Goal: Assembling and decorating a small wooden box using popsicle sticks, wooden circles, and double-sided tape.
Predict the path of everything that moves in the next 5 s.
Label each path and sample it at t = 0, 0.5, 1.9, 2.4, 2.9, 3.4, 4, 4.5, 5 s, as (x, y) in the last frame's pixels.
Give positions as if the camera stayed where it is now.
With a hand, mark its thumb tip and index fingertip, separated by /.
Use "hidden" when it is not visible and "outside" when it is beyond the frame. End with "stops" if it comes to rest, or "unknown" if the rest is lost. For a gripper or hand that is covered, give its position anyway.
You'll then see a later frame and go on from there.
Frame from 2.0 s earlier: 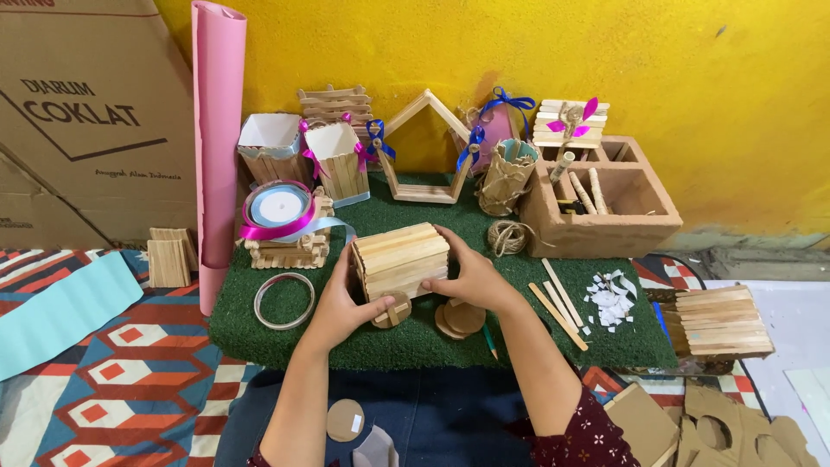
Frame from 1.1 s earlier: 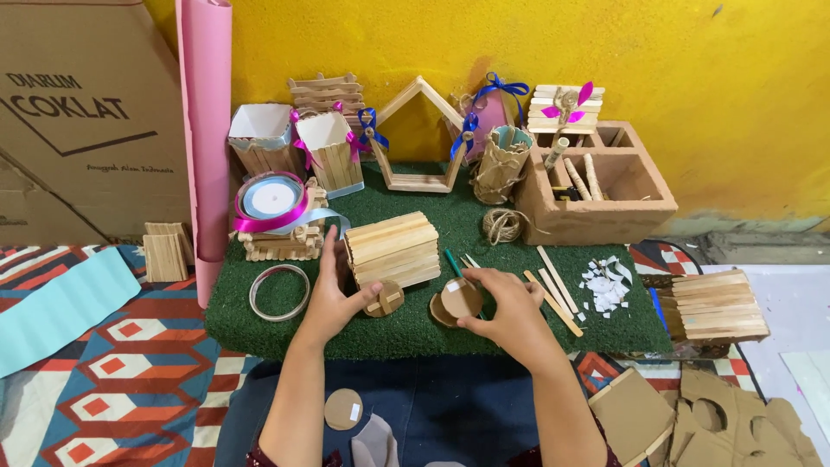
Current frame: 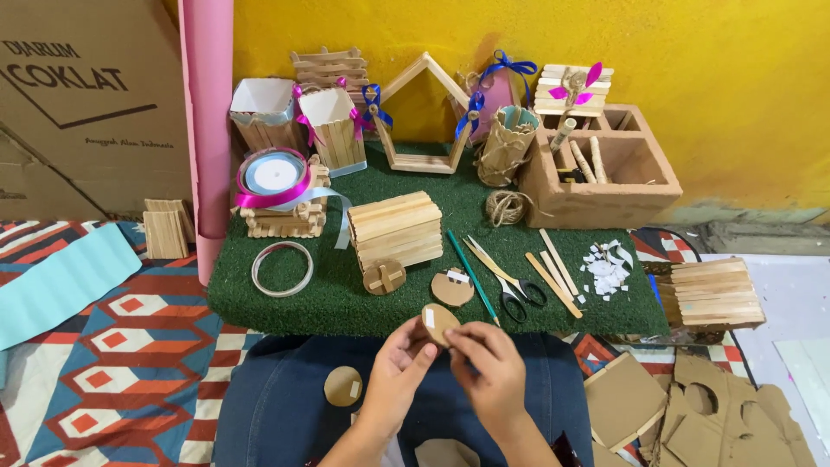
round cardboard wheel with stick cross: (440, 324) (448, 340) (453, 353) (453, 355) (448, 358) (451, 363) (451, 366) (448, 371) (453, 377)
small white tape backing strip: (429, 318) (435, 337) (453, 353) (451, 355) (449, 358) (451, 364) (454, 362) (453, 368) hidden
left hand: (435, 351)/(433, 317) (438, 357)/(443, 330) (452, 374)/(458, 346) (452, 376)/(458, 348) (445, 379)/(455, 350) (448, 383)/(457, 356) (452, 393)/(456, 352) (451, 387)/(460, 359) (450, 395)/(462, 367)
right hand: (452, 354)/(448, 335) (447, 354)/(453, 335) (461, 360)/(464, 351) (460, 365)/(465, 351) (456, 368)/(460, 362) (457, 368)/(465, 362) (457, 375)/(463, 366) (461, 374)/(469, 364) (461, 379)/(469, 380)

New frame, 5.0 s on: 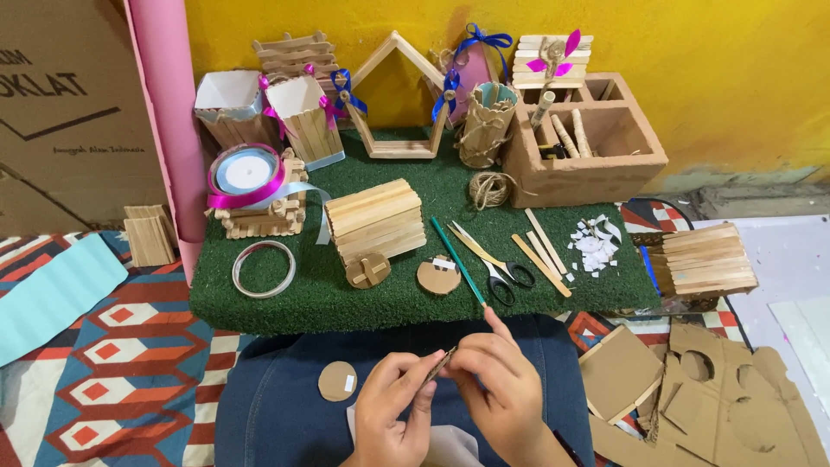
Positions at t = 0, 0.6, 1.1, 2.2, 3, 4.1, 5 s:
right hand: (444, 368)/(452, 370) (444, 368)/(453, 362) (443, 370)/(458, 360) (452, 373)/(461, 368) (448, 374)/(460, 353) (450, 368)/(454, 353) (453, 370)/(462, 359)

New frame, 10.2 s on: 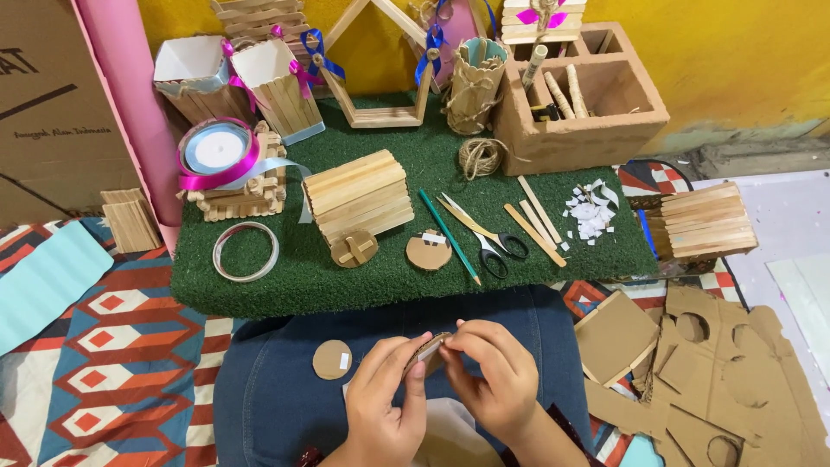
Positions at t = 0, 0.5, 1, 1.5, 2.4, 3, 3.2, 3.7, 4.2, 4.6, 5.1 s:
round cardboard wheel with stick cross: (427, 353) (430, 354) (422, 353) (426, 356) (433, 357) (429, 349) (434, 349) (422, 335) (410, 334) (414, 327) (408, 323)
small white tape backing strip: (428, 350) (424, 349) (420, 348) (425, 351) (430, 350) (434, 349) (437, 341) (496, 309) (595, 204) (592, 201) (588, 206)
left hand: (423, 366)/(430, 340) (427, 371)/(433, 342) (413, 363)/(420, 339) (417, 368)/(424, 345) (426, 377)/(432, 346) (425, 359)/(435, 338) (427, 354)/(440, 328) (401, 334)/(415, 319) (391, 330)/(404, 316) (393, 323)/(410, 308) (389, 324)/(405, 297)
right hand: (443, 357)/(452, 340) (449, 351)/(448, 335) (451, 349)/(455, 340) (450, 356)/(445, 324) (441, 355)/(452, 347) (441, 356)/(446, 351) (445, 349)/(447, 336) (514, 321)/(515, 314) (610, 220)/(601, 211) (607, 215)/(597, 204) (600, 215)/(602, 209)

